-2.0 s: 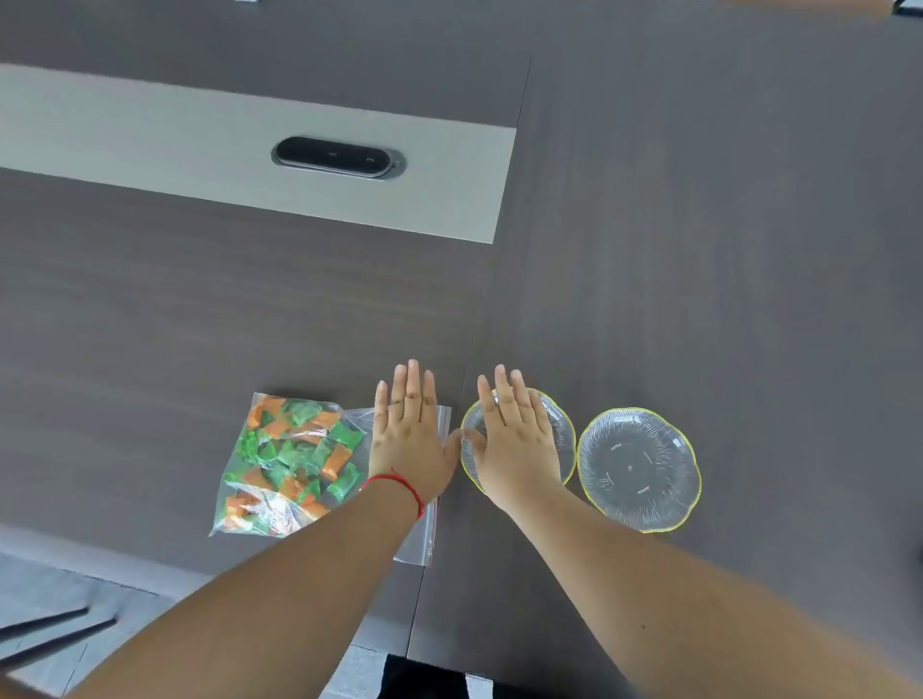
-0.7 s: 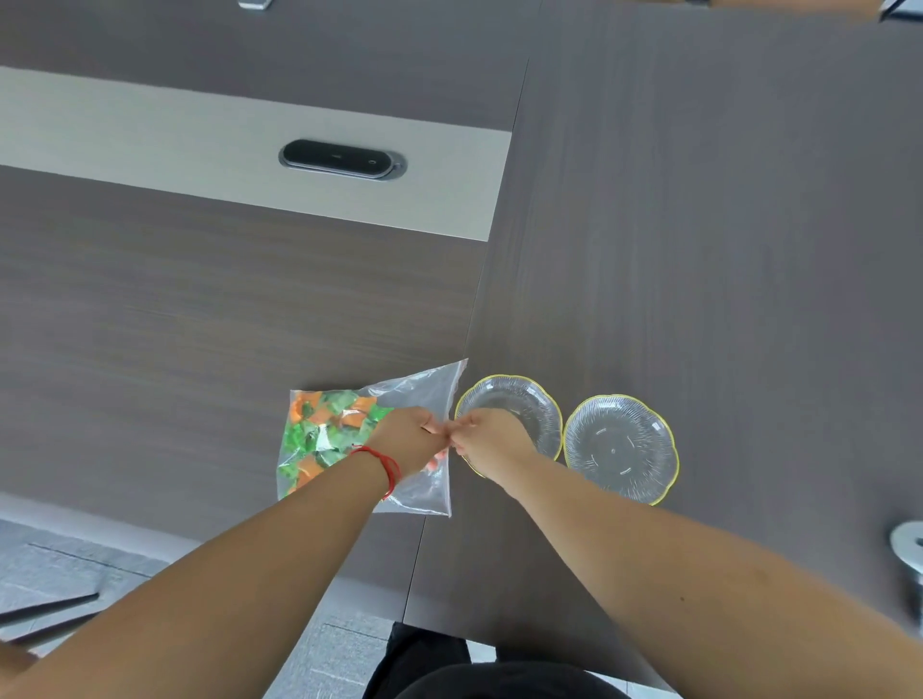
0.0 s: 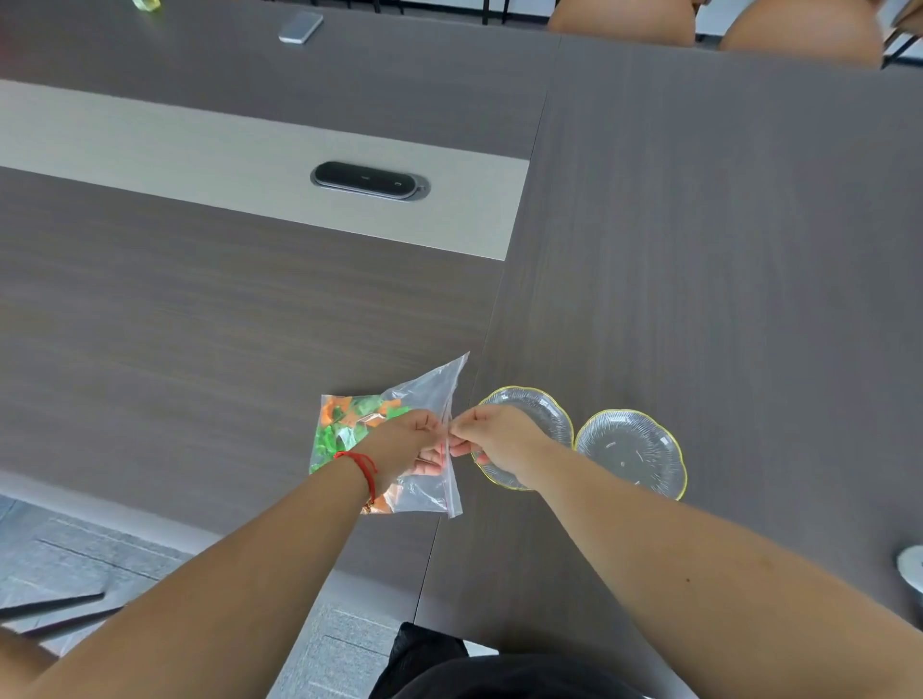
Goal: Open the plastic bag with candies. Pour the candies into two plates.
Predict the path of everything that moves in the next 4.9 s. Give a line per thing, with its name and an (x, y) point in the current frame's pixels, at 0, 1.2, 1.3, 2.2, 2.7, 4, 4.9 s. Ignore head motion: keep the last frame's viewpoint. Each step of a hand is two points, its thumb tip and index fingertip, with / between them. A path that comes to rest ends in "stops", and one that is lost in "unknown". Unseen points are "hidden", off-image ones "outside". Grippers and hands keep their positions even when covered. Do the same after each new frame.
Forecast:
clear plastic zip bag: (392, 425) (394, 413) (397, 427) (438, 407) (446, 406) (450, 383) (462, 406)
left hand: (442, 440)/(444, 442) (412, 466)/(363, 409) (399, 472)/(372, 458) (318, 409)/(322, 409) (338, 366)/(345, 368) (390, 309)/(389, 313) (401, 332)/(403, 340)
right hand: (459, 431)/(452, 438) (379, 358)/(397, 392) (366, 355)/(384, 384) (515, 335)/(520, 346) (550, 374)/(561, 359) (563, 400)/(577, 380) (569, 413)/(577, 389)

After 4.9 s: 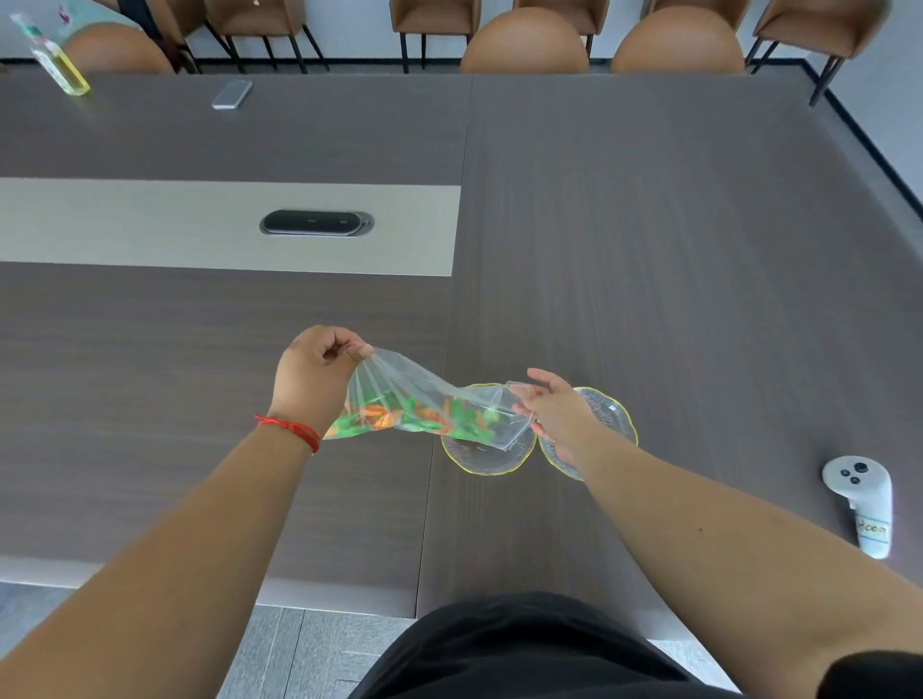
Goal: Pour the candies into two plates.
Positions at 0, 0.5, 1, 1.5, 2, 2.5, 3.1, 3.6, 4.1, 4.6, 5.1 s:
clear plastic zip bag: (425, 402) (427, 394) (423, 388) (422, 390) (419, 383) (400, 404) (407, 403) (508, 383) (551, 376) (553, 361) (562, 361)
left hand: (359, 342)/(362, 348) (352, 335)/(353, 340) (343, 328)/(345, 333) (349, 325)/(352, 329) (340, 333)/(343, 338) (293, 373)/(294, 378) (292, 381)/(295, 388) (433, 326)/(437, 335) (523, 295)/(526, 306) (558, 276)/(559, 288) (577, 273)/(566, 281)
right hand: (521, 394)/(526, 374) (520, 391)/(527, 373) (516, 390)/(523, 368) (520, 399)/(524, 374) (518, 389)/(525, 372) (501, 379)/(501, 355) (509, 350)/(507, 327) (628, 373)/(628, 351) (648, 414)/(652, 399) (649, 420)/(647, 403) (653, 421)/(649, 407)

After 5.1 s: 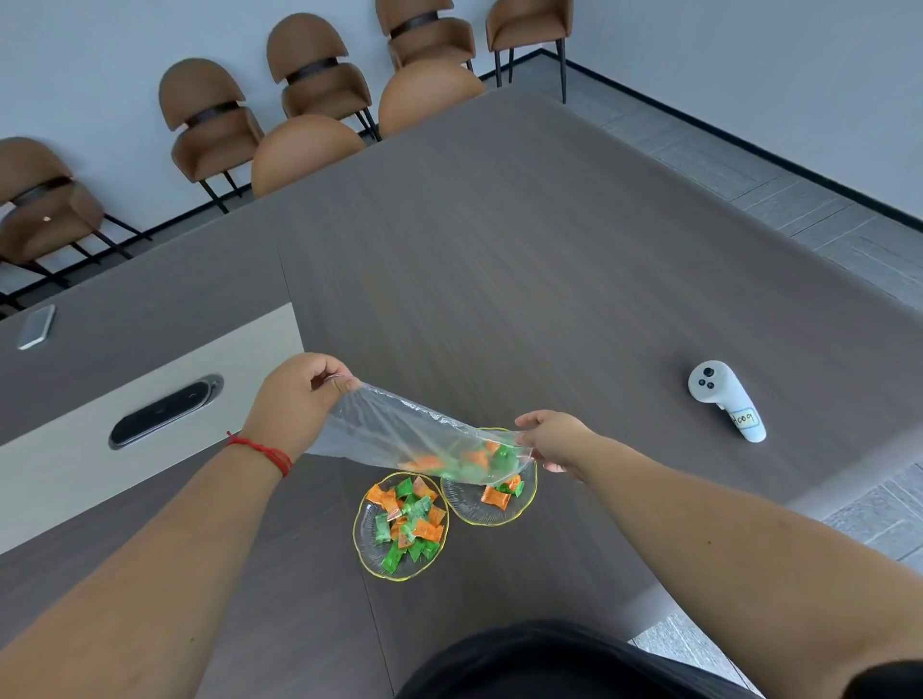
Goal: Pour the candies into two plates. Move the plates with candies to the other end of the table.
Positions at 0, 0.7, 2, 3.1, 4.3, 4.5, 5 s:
clear plastic zip bag: (414, 437) (427, 421) (417, 350) (442, 412) stops
gold-rimmed glass plate: (401, 526) (401, 526) (401, 526) (402, 525) (260, 462) (216, 425) (216, 366)
gold-rimmed glass plate: (489, 477) (489, 477) (489, 477) (488, 475) (341, 374) (296, 341) (279, 315)
left hand: (353, 375)/(350, 386) (415, 333)/(403, 347) (315, 349)/(321, 356) (359, 528)/(365, 534) (218, 477)/(230, 489) (182, 447)/(198, 455) (182, 381)/(199, 388)
right hand: (521, 441)/(516, 427) (532, 444)/(522, 427) (509, 345)/(507, 333) (498, 418)/(512, 418) (394, 346)/(390, 359) (352, 320)/(349, 332) (326, 303)/(318, 311)

